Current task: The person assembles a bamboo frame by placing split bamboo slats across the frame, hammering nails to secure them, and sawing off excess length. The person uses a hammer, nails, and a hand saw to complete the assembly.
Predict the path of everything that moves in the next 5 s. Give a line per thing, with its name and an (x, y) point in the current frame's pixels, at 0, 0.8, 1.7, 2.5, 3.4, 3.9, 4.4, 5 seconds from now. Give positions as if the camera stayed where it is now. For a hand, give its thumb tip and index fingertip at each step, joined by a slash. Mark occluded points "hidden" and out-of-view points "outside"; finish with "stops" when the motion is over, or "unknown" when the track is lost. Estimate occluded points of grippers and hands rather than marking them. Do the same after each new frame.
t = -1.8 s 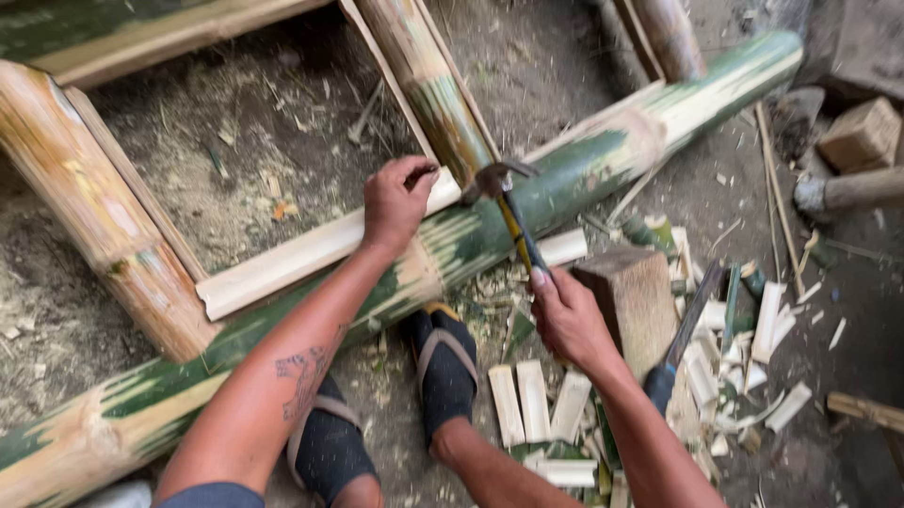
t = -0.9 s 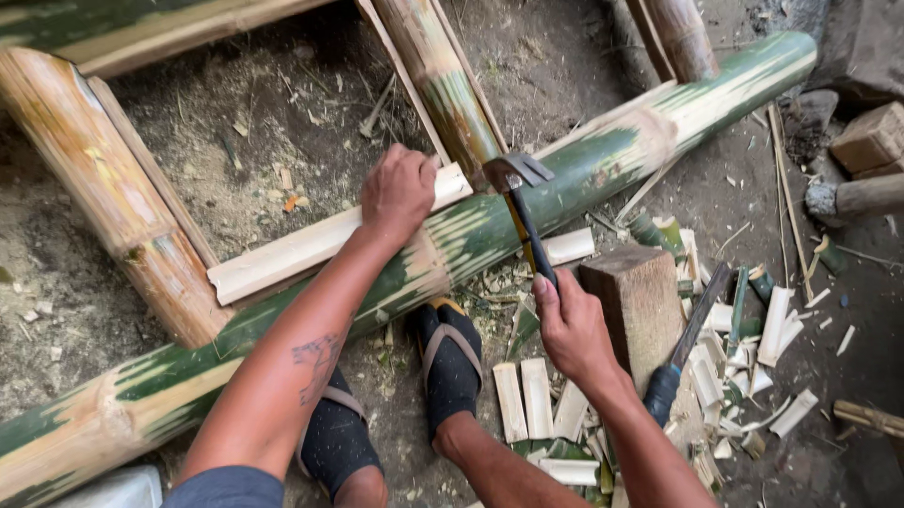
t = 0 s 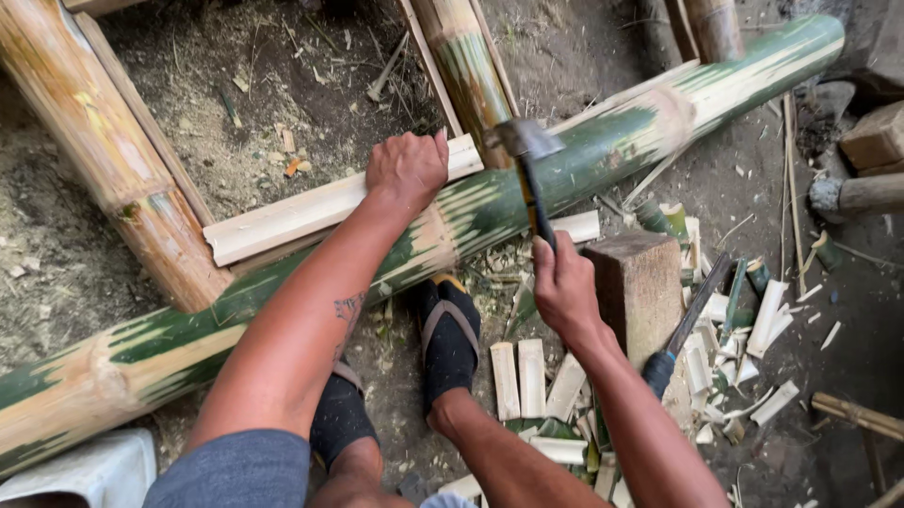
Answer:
claw hammer with black and yellow handle: (534, 195) (490, 248) (464, 243) (468, 251) (474, 258) (474, 257) (475, 248) (480, 247)
left hand: (443, 124)/(424, 170) (345, 149)/(321, 205) (301, 182)/(306, 235) (302, 187)/(306, 235) (309, 188)/(308, 237) stops
right hand: (537, 245)/(543, 257) (500, 297)/(503, 296) (473, 294)/(482, 302) (477, 294)/(485, 296) (481, 297)/(486, 295) (484, 299)/(491, 297) stops

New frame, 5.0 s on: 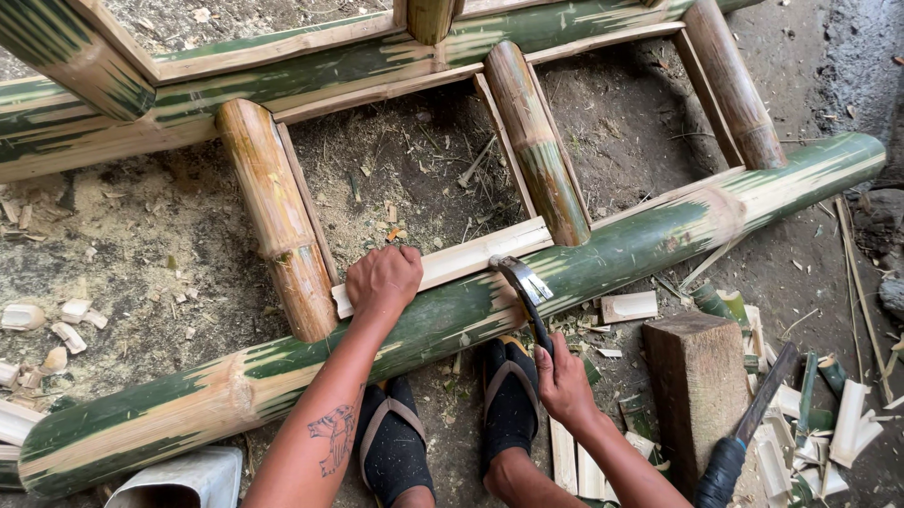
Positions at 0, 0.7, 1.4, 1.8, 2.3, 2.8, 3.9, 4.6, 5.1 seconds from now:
claw hammer with black and yellow handle: (533, 308) (534, 308) (535, 311) (534, 312) (531, 314) (525, 302) outside (198, 499) outside
left hand: (402, 246)/(398, 286) (404, 247)/(400, 286) (404, 247)/(401, 285) (404, 247)/(400, 287) (402, 248)/(398, 288) (407, 247)/(401, 280) (201, 471)/(200, 469) (195, 469)/(185, 460) (132, 503)/(137, 507)
right hand: (539, 348)/(545, 353) (540, 348)/(545, 356) (540, 350)/(545, 359) (540, 352)/(545, 358) (538, 353)/(543, 361) (535, 340)/(540, 350) outside outside outside

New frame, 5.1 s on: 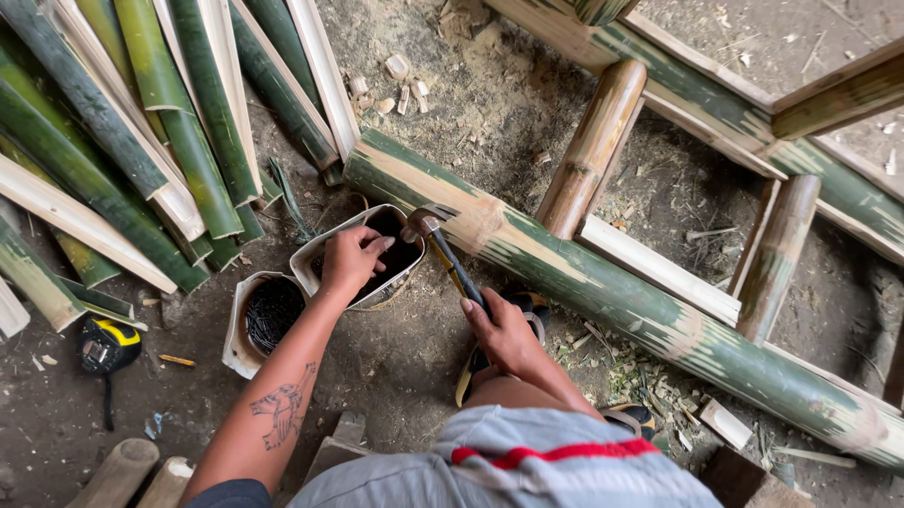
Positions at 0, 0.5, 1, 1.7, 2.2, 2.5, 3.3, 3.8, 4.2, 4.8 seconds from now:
claw hammer with black and yellow handle: (453, 265) (482, 260) (597, 268) (625, 279) (626, 261) (624, 260) (658, 264) (633, 272) (642, 275) (633, 254)
left hand: (390, 239)/(383, 245) (362, 260)/(365, 270) (542, 226)/(550, 210) (583, 220)/(586, 225) (593, 218)/(593, 227) (591, 219)/(590, 227) (655, 247)/(640, 254) (641, 244)/(627, 258) stops
right hand: (465, 304)/(477, 319) (492, 307)/(498, 317) (596, 310)/(590, 331) (619, 312)/(616, 328) (620, 303)/(613, 314) (618, 298)/(614, 315) (663, 306)/(657, 326) (658, 303)/(664, 311) (665, 296)/(670, 303) (660, 287)/(664, 293)

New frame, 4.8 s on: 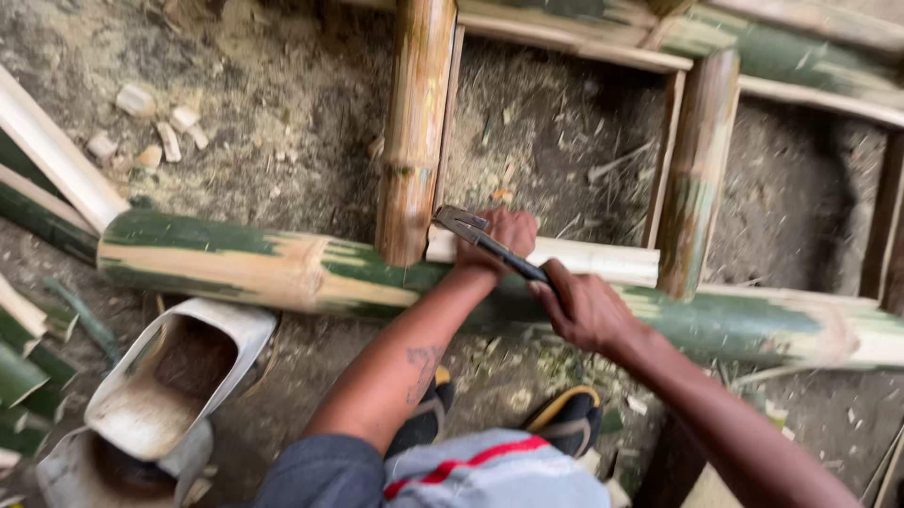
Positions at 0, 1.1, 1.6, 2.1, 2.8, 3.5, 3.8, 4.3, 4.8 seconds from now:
claw hammer with black and yellow handle: (501, 254) (495, 244) (299, 333) (292, 363) (406, 320) (553, 302) (543, 295) (527, 301) (548, 295)
left hand: (529, 215)/(516, 241) (528, 223)/(523, 227) (245, 317)/(243, 312) (227, 343)/(222, 338) (308, 308)/(315, 298) (502, 239)/(498, 238) (503, 238)/(496, 239) (478, 249)/(461, 223) (482, 249)/(473, 209)
right hand: (535, 293)/(547, 293) (528, 285)/(542, 287) (330, 370)/(353, 368) (316, 409)/(345, 411) (420, 373)/(440, 382) (550, 354)/(551, 372) (540, 349)/(546, 360) (534, 340)/(539, 358) (534, 338)/(537, 350)

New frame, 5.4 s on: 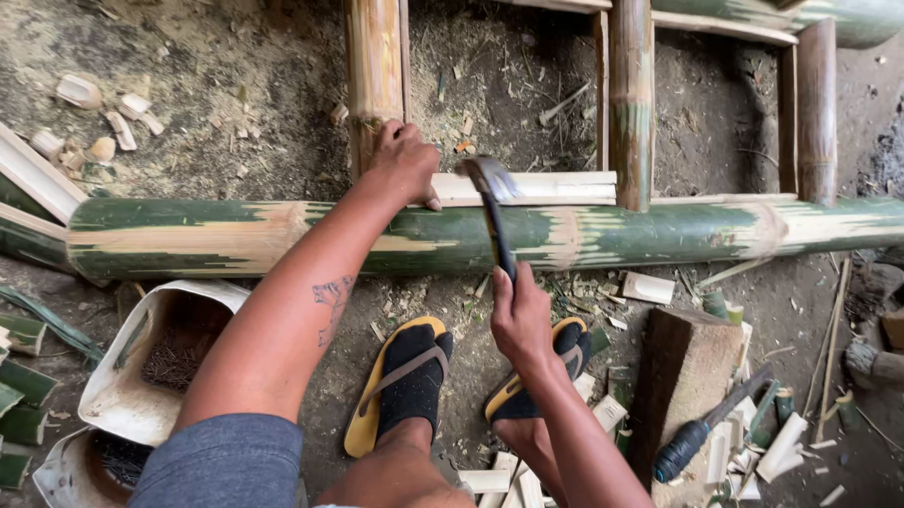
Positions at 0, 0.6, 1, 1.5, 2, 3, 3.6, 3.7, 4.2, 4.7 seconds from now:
claw hammer with black and yellow handle: (496, 229) (398, 256) (317, 306) (311, 293) (273, 308) (535, 245) (571, 248) (576, 245) (579, 238) (589, 234)
left hand: (441, 216)/(420, 189) (261, 267)/(266, 259) (228, 311)/(229, 310) (209, 330)/(206, 326) (213, 315)/(215, 310) (454, 230)/(438, 244) (545, 183)/(542, 179) (560, 187)/(555, 181) (554, 195)/(551, 190) (543, 151)/(516, 187)
right hand: (500, 276)/(506, 286) (400, 314)/(412, 322) (321, 357)/(340, 352) (332, 341)/(359, 341) (288, 363)/(321, 361) (571, 294)/(577, 299) (597, 281)/(598, 293) (600, 280)/(598, 301) (608, 273)/(608, 287) (620, 271)/(617, 284)

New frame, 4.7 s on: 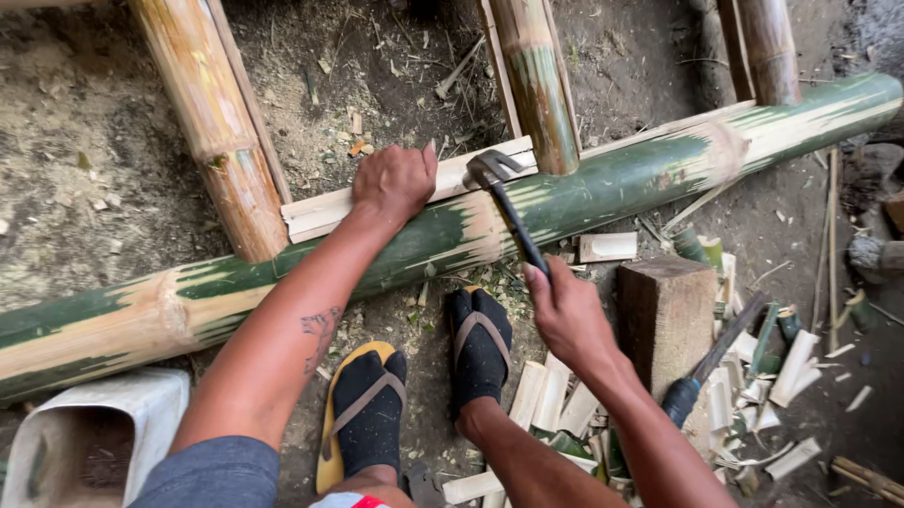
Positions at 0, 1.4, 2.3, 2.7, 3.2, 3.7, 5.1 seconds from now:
claw hammer with black and yellow handle: (514, 222) (416, 332) (356, 422) stops
long pale split bamboo slat: outside outside outside outside outside outside (423, 175)
left hand: (427, 148)/(409, 197) (154, 288)/(167, 275) outside outside outside outside (328, 250)/(313, 196)
right hand: (533, 274)/(537, 286) (449, 359)/(446, 333) outside outside outside outside (547, 152)/(564, 113)

